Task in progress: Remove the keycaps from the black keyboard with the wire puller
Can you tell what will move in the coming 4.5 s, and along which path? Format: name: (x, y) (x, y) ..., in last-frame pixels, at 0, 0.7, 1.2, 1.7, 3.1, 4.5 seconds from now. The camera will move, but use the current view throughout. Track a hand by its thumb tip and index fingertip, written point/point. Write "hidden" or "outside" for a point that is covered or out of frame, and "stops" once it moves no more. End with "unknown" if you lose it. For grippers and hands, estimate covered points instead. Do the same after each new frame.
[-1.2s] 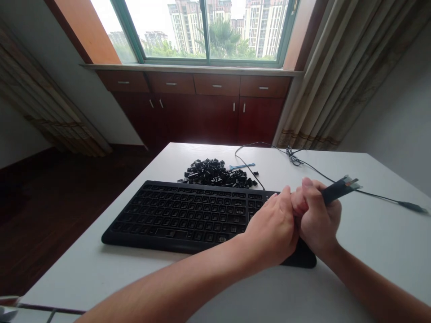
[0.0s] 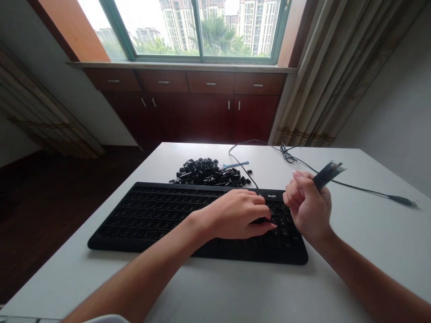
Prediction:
dark wire keycap puller with brush end: (313, 187) (311, 187) (299, 184) (294, 190) (297, 188) (293, 187)
left hand: (275, 226)/(267, 221) (235, 175)/(227, 173) (272, 218)/(266, 213) (280, 225)/(277, 206) (282, 223)/(274, 210) (283, 226)/(277, 194)
right hand: (292, 172)/(307, 196) (291, 172)/(306, 196) (285, 168)/(294, 189) (280, 176)/(289, 201) (282, 174)/(294, 193) (275, 172)/(290, 201)

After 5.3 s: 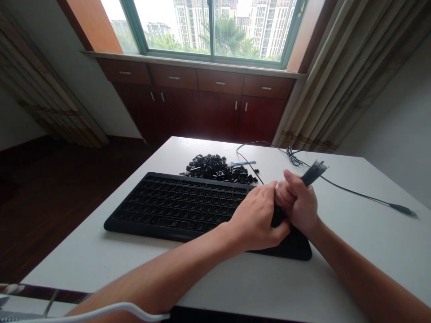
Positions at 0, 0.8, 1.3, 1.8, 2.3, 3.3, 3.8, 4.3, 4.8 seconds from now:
dark wire keycap puller with brush end: (300, 184) (307, 193) (320, 186) (314, 186) (314, 187) (292, 186) (289, 188) (299, 194) (299, 192)
left hand: (289, 222)/(287, 198) (293, 219)/(287, 193) (279, 217)/(275, 201) (271, 201)/(271, 201) (243, 174)/(241, 174) (268, 205)/(268, 202) (267, 205)/(266, 204) (270, 220)/(272, 208) (289, 229)/(282, 184)
right hand: (285, 171)/(295, 200) (299, 175)/(303, 208) (305, 169)/(315, 197) (296, 170)/(308, 197) (297, 172)/(308, 198) (284, 172)/(289, 197) (277, 179)/(284, 203) (285, 185)/(290, 209) (288, 179)/(292, 208)

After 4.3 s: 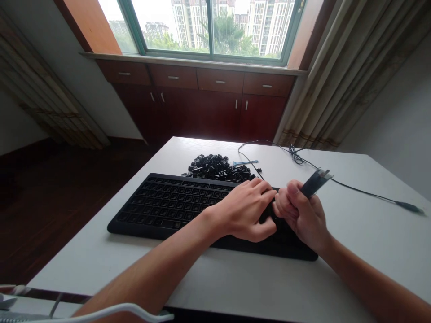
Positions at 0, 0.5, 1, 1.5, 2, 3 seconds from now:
dark wire keycap puller with brush end: (303, 194) (303, 191) (303, 186) (297, 186) (297, 188) (304, 188)
left hand: (273, 220)/(275, 208) (293, 229)/(285, 183) (292, 233)/(287, 189) (287, 230)/(284, 185) (285, 230)/(279, 185) (286, 231)/(287, 198)
right hand: (288, 184)/(294, 209) (291, 179)/(296, 208) (290, 174)/(299, 202) (283, 177)/(291, 199) (279, 180)/(290, 204) (286, 182)/(298, 202)

